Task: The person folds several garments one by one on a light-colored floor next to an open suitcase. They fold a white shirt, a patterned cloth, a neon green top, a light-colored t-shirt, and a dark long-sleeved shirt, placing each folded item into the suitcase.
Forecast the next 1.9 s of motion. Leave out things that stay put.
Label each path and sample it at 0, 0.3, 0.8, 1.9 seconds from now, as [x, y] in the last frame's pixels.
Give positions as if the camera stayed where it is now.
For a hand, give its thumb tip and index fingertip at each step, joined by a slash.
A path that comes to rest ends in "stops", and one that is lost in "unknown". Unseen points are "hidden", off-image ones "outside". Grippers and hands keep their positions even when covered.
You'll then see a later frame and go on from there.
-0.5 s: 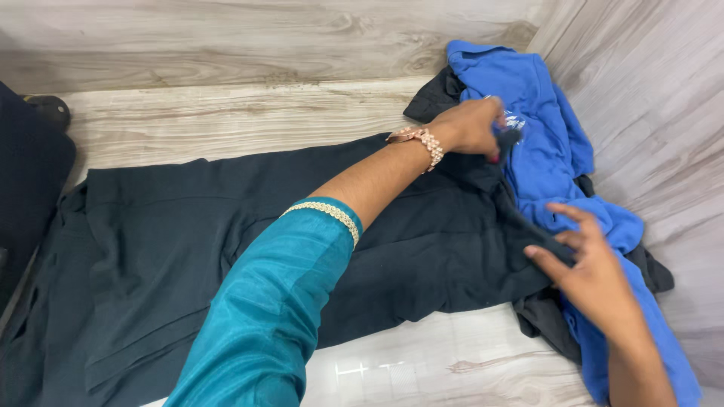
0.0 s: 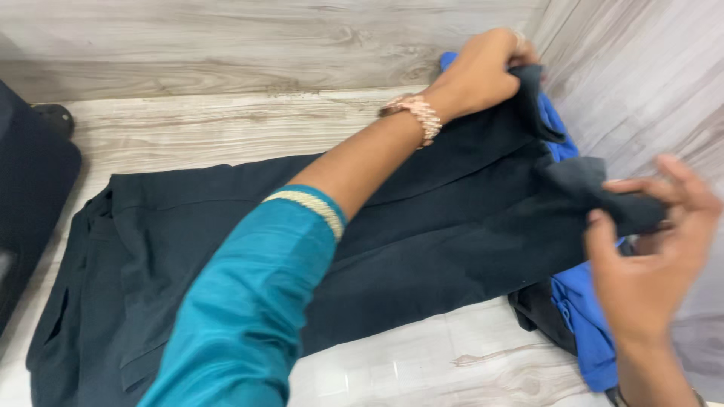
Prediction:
dark teal garment: [345, 260] [284, 267] [272, 282] [265, 274]
left hand: [515, 78]/[533, 68] [341, 140]/[362, 142] [335, 184]/[317, 182] [300, 176]/[292, 153]
right hand: [586, 219]/[646, 176] [391, 329]/[355, 308] [367, 347]/[353, 302] [426, 293]/[414, 259]

